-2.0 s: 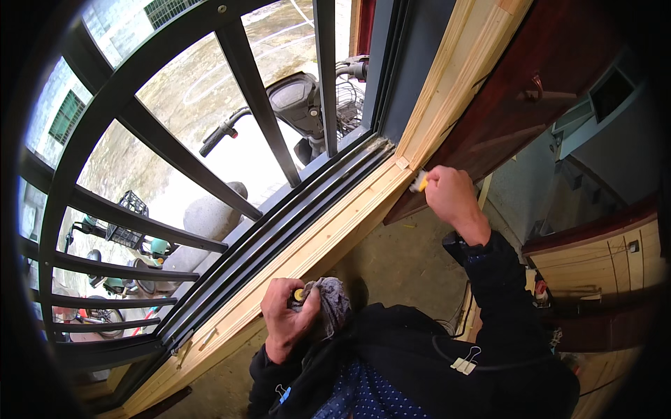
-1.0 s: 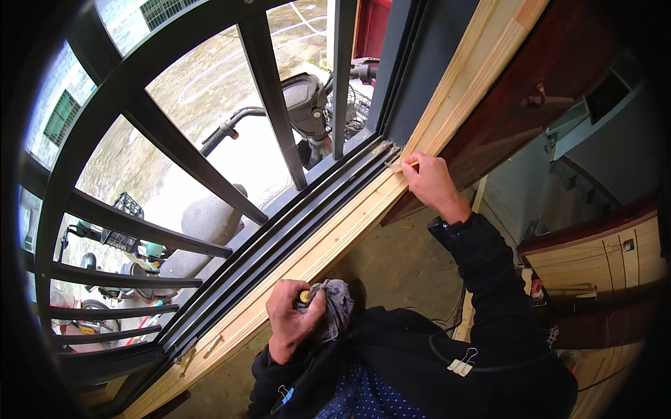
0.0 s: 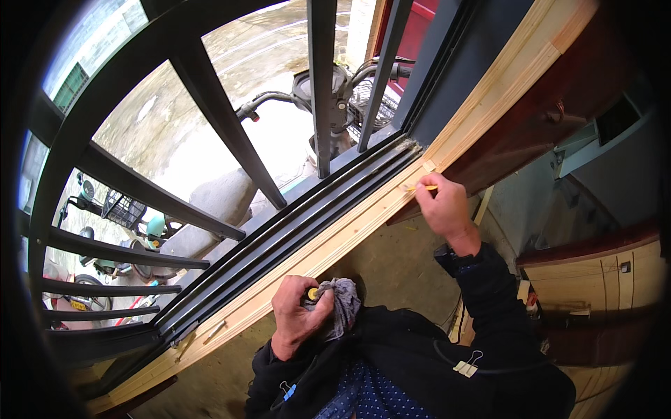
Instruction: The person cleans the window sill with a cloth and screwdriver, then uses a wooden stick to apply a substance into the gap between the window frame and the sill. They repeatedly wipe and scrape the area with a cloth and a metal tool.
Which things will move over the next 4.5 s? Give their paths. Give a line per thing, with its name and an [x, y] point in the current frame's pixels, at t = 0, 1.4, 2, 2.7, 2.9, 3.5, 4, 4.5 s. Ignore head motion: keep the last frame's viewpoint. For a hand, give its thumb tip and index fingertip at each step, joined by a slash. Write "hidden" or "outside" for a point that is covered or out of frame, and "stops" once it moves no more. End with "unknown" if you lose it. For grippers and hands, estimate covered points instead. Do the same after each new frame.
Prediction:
small yellow-handled paintbrush: [423, 189] [253, 268] [223, 287] hidden hidden hidden hidden hidden
grey cloth with red trim: [343, 306] [310, 333] [280, 296] [274, 250] [272, 248] [262, 256] stops
black and yellow screwdriver: [313, 294] [281, 325] [223, 304] [245, 271] [246, 272] [231, 280] [236, 283] [236, 283]
left hand: [324, 290]/[315, 287] [289, 323]/[275, 322] [231, 295]/[233, 291] [262, 267]/[246, 254] [264, 268]/[253, 251] [260, 297]/[238, 269] [212, 341]/[204, 337] [213, 336]/[209, 335]
right hand: [418, 185]/[419, 184] [292, 293]/[266, 275] [300, 333]/[267, 251] [292, 234]/[271, 210] [295, 233]/[268, 211] [277, 298]/[259, 293] stops

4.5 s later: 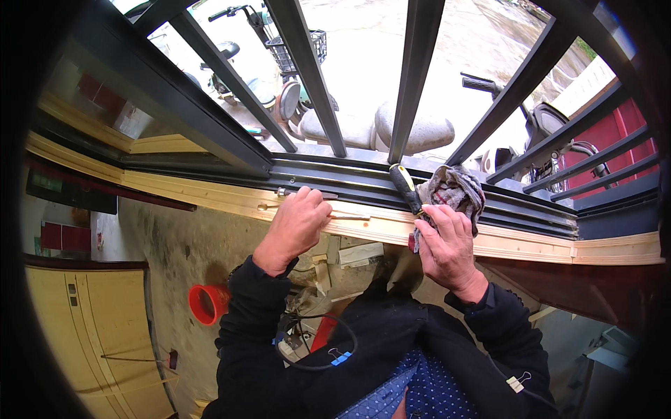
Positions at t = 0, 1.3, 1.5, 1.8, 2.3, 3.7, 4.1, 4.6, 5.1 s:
white cigarette with brown filter: [347, 217] [363, 283] [380, 293] [389, 307] [348, 297] [328, 294] [335, 299] [373, 291] [351, 352]
left hand: [327, 218]/[324, 215] [359, 306]/[365, 296] [376, 318]/[378, 309] [385, 330]/[385, 322] [365, 319]/[362, 314] [345, 314]/[340, 312] [335, 317]/[332, 312] [335, 384]/[331, 374] outside
right hand: [425, 237]/[421, 221] [417, 291]/[413, 283] [399, 331]/[404, 319] [391, 341]/[401, 330] [370, 324]/[371, 315] [356, 319]/[356, 311] [364, 322]/[359, 310] [408, 312]/[390, 302] [387, 360]/[373, 354]

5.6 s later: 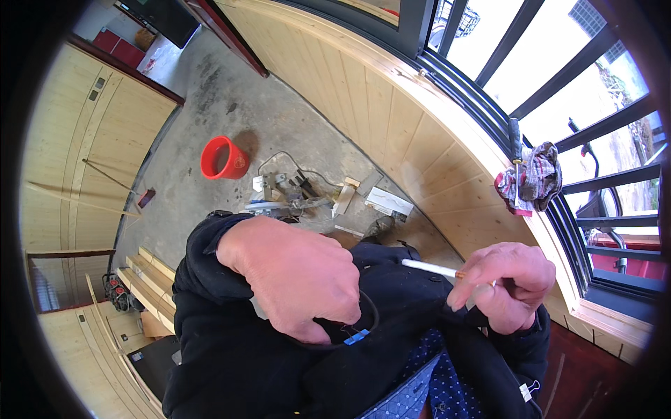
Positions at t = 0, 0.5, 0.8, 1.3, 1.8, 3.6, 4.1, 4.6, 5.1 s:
white cigarette with brown filter: [433, 269] [428, 243] [455, 221] [453, 224] hidden outside outside outside [370, 410]
left hand: [324, 340]/[317, 308] [360, 235]/[353, 229] [391, 230]/[391, 227] [436, 230]/[449, 210] [465, 230]/[475, 227] [435, 414]/[434, 413] [440, 414]/[439, 412] [433, 405]/[435, 400] [429, 393]/[430, 387]
right hand: [467, 290]/[464, 280] [453, 251]/[446, 240] [494, 212]/[484, 204] [462, 234]/[461, 219] [484, 240]/[483, 232] outside outside outside [373, 405]/[373, 404]

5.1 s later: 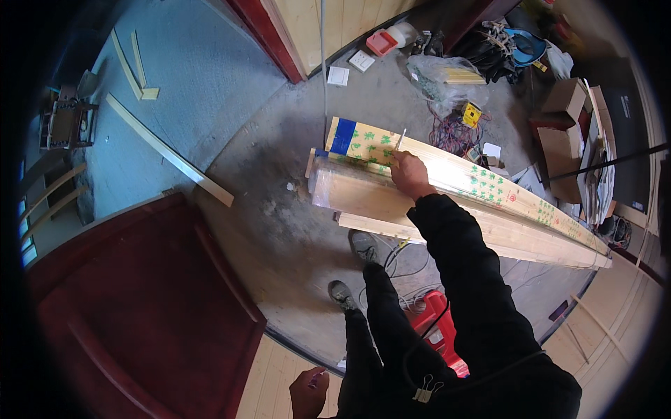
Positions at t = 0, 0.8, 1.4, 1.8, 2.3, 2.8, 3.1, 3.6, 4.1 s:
left hand: [324, 376]/[322, 370] [327, 372]/[326, 366] [337, 399]/[334, 388] outside outside outside outside outside outside
right hand: [394, 165]/[393, 158] [394, 167]/[390, 160] [344, 273]/[339, 263] [296, 382]/[291, 374] [301, 413]/[298, 408] outside outside outside outside

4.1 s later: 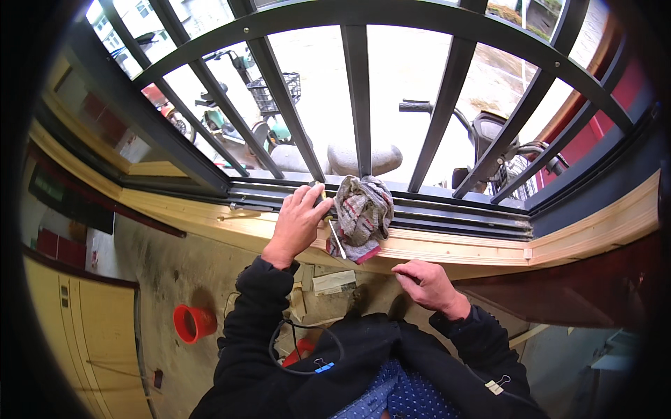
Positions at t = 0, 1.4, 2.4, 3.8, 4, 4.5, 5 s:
grey cloth with red trim: [361, 216] [309, 176] [445, 207] [432, 206] [434, 204] [445, 213] [466, 217]
black and yellow screwdriver: [325, 207] [407, 250] [487, 276] [488, 254] [489, 252] [487, 251] [472, 229]
left hand: [315, 215]/[328, 200] [238, 126]/[247, 117] [478, 233]/[486, 218] [463, 216]/[461, 217] [463, 214]/[464, 214] [466, 213]/[469, 212] [444, 212]/[459, 202]
right hand: [400, 277]/[395, 271] [394, 271]/[401, 259] [463, 289]/[471, 282] [471, 269]/[491, 254] [469, 268]/[489, 251] [469, 267]/[484, 250] [451, 225]/[458, 224]

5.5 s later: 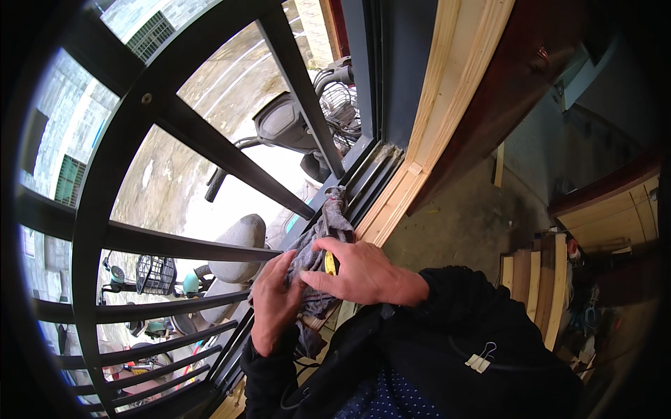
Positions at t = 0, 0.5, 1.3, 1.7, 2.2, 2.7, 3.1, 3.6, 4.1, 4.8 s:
black and yellow screwdriver: [330, 253] [338, 253] [318, 260] [311, 269] [301, 276] [303, 273] [303, 273] [303, 273] [303, 273] hidden
thin wooden stick: hidden hidden [246, 383] [252, 381] [256, 382] [272, 370] [288, 356] [299, 360] [320, 360] [396, 297]
flat metal scraper tool: hidden hidden [236, 383] [236, 383] [236, 383] [236, 383] [236, 383] [242, 376] [227, 376] [354, 190]
left hand: [299, 275]/[293, 252] [310, 292]/[306, 276] [248, 396]/[241, 393] [253, 387]/[249, 388] [253, 388]/[250, 388] [263, 388]/[260, 382] [295, 365]/[290, 362] [243, 387]/[232, 383] [229, 392]/[227, 389] [325, 204]/[328, 207]
right hand: [306, 275]/[319, 248] [319, 289]/[322, 246] [307, 286]/[303, 246] [303, 288]/[287, 258] [298, 306]/[275, 288] [294, 343]/[271, 333] [291, 361]/[285, 358] [296, 349]/[295, 348] [312, 351]/[315, 347] [400, 282]/[398, 280]

